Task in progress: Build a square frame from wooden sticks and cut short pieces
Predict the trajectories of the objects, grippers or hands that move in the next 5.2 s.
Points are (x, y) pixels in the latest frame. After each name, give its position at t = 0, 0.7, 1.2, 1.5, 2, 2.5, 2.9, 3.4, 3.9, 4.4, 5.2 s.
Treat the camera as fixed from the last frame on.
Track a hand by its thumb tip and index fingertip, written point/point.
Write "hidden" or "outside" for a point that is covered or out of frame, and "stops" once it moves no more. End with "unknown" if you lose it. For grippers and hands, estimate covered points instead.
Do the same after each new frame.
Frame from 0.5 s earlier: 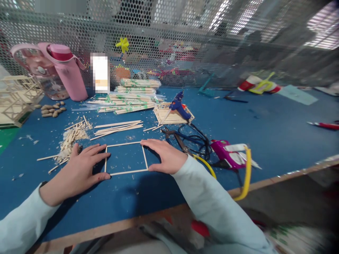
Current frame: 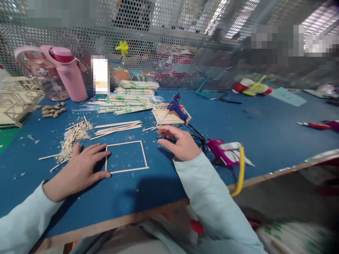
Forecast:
short wooden stick: (144, 155) (142, 154) (147, 147) (147, 147) (139, 155) (134, 157) (133, 156) (129, 154) (126, 145) (134, 147) (139, 150)
red and yellow handled scissors: (190, 155) (190, 155) (190, 155) (190, 155) (190, 155) (186, 155) (188, 160) (191, 175) (152, 179) (159, 177) (162, 174)
left hand: (134, 175)/(136, 155) (116, 144)/(117, 139) (124, 149)/(125, 144) (130, 149)/(132, 143) (160, 158)/(163, 160) (169, 159)/(164, 156) (167, 153)/(165, 158) (161, 150)/(154, 138) (149, 146)/(136, 151) (154, 150)/(141, 157) (159, 156)/(161, 146)
right hand: (183, 142)/(181, 131) (167, 152)/(173, 156) (177, 151)/(177, 153) (179, 152)/(178, 153) (170, 158)/(169, 156) (212, 164)/(212, 152) (223, 173)/(216, 155) (206, 180)/(203, 164) (183, 188)/(162, 170) (195, 189)/(170, 170) (181, 177)/(175, 169)

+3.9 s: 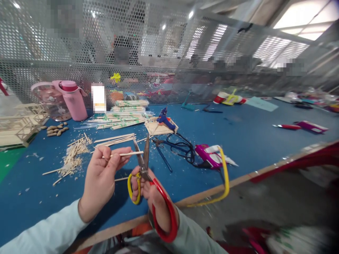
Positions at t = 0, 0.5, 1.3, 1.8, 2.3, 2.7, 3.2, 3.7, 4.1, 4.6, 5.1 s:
short wooden stick: (125, 155) (132, 156) (136, 158) (138, 165) (138, 166) (138, 169) (137, 170) (137, 167) (137, 165) stops
red and yellow handled scissors: (148, 181) (153, 177) (157, 178) (152, 178) (153, 176) (153, 177) (152, 178) (153, 175) (152, 173) (151, 177) (150, 173)
left hand: (144, 153)/(134, 158) (148, 156)/(138, 163) (152, 160)/(154, 152) (158, 172)/(170, 174) (153, 174)/(171, 170) (159, 176)/(166, 184) (160, 176)/(175, 177) (160, 173)/(171, 177) (154, 172)/(168, 172) (154, 172)/(172, 169) (152, 171)/(167, 167)
right hand: (173, 186)/(157, 176) (181, 184)/(163, 174) (174, 182)/(168, 174) (175, 189)/(166, 167) (176, 184)/(172, 164) (177, 188)/(168, 166) (175, 188)/(167, 169) (178, 181)/(167, 172) (177, 184)/(168, 166) (176, 188)/(166, 168) (173, 184)/(166, 165)

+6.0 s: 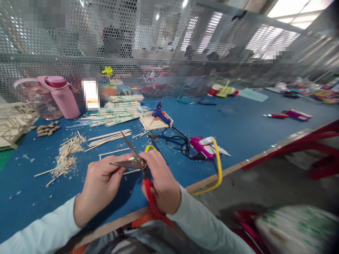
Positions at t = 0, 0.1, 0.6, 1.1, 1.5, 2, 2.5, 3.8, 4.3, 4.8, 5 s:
short wooden stick: hidden hidden hidden hidden hidden hidden (132, 159) (143, 153) (140, 160) stops
red and yellow handled scissors: (145, 171) (143, 171) (144, 171) (143, 172) (143, 173) (141, 172) (185, 166) (187, 155) stops
left hand: (147, 166)/(158, 164) (146, 166)/(158, 164) (147, 166)/(160, 164) (147, 166)/(159, 165) (146, 167)/(161, 164) (149, 166)/(159, 165) (151, 164)/(162, 157) (136, 173)/(138, 165) (140, 179)/(139, 179) (140, 179)/(138, 182) (140, 179)/(138, 181)
right hand: (167, 179)/(161, 160) (167, 179)/(160, 160) (167, 179)/(161, 160) (167, 181)/(160, 160) (169, 183)/(160, 166) (169, 180)/(158, 165) (207, 166)/(205, 158) (163, 148)/(161, 143) (158, 153)/(156, 147) (160, 155)/(155, 148) (160, 156)/(155, 149)

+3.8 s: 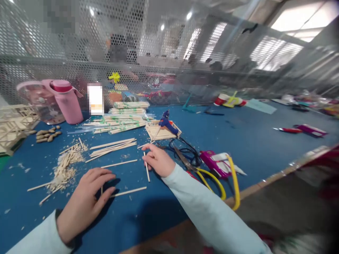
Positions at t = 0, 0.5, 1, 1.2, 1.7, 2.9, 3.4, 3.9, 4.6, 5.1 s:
short wooden stick: (147, 167) (143, 173) (142, 174) stops
long wooden stick: (119, 164) (119, 164) (119, 164) (119, 164) (119, 164) (119, 164) (128, 164) (133, 162) stops
left hand: (137, 190)/(140, 180) (142, 196)/(140, 196) (142, 197)/(139, 199) (142, 197)/(138, 199) (122, 171)/(120, 168) (153, 176)/(154, 181) (146, 156)/(147, 159) (155, 163)/(153, 164) (154, 162)/(152, 164) (153, 161)/(153, 162)
right hand: (168, 160)/(166, 155) (162, 165)/(160, 158) (164, 168)/(159, 160) (164, 169)/(159, 161) (172, 159)/(172, 166) (158, 177)/(158, 166) (166, 161)/(165, 162) (161, 168)/(163, 171) stops

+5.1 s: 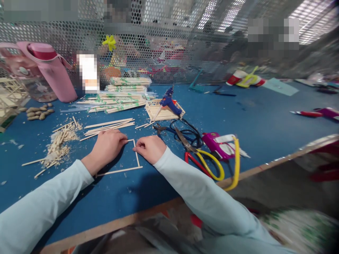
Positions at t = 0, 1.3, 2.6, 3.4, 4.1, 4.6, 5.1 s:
long wooden stick: (119, 171) (121, 174) (119, 173) (118, 172) (104, 176) (103, 179) (102, 179)
long wooden stick: (129, 140) (113, 145) stops
left hand: (150, 141)/(150, 142) (123, 178)/(125, 170) (121, 177)/(123, 178) (121, 176)/(123, 177) (115, 147)/(115, 145) (122, 168)/(126, 162) (122, 168)/(126, 164)
right hand: (157, 149)/(160, 151) (171, 167)/(169, 168) (166, 165)/(162, 166) (166, 165)/(162, 166) (136, 165)/(135, 164) (133, 175)/(136, 177) (132, 173)/(135, 174)

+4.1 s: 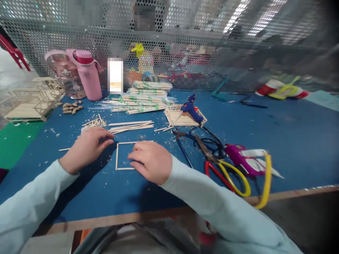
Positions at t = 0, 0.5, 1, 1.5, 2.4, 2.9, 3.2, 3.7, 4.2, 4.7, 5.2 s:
long wooden stick: (129, 169) (125, 171) (126, 171) (140, 168) stops
long wooden stick: (133, 143) (133, 143) (133, 143) (133, 143) (133, 143) (133, 143) (143, 141) (143, 141) (138, 141) stops
left hand: (138, 144)/(138, 142) (143, 164)/(145, 159) (143, 164)/(145, 161) (142, 177)/(147, 156) (138, 148)/(138, 146) (144, 143)/(143, 142) (162, 146)/(161, 145) (161, 143)/(159, 147) (153, 134)/(154, 134) (139, 157)/(139, 153) (139, 175)/(134, 169)
right hand: (157, 164)/(155, 162) (151, 172)/(153, 174) (151, 171)/(154, 171) (186, 146)/(182, 145) (183, 145)/(179, 143) (181, 144)/(178, 144) (175, 150)/(182, 154) (177, 152)/(181, 156) (175, 147)/(182, 154) (184, 140)/(183, 142) (193, 142)/(190, 142)

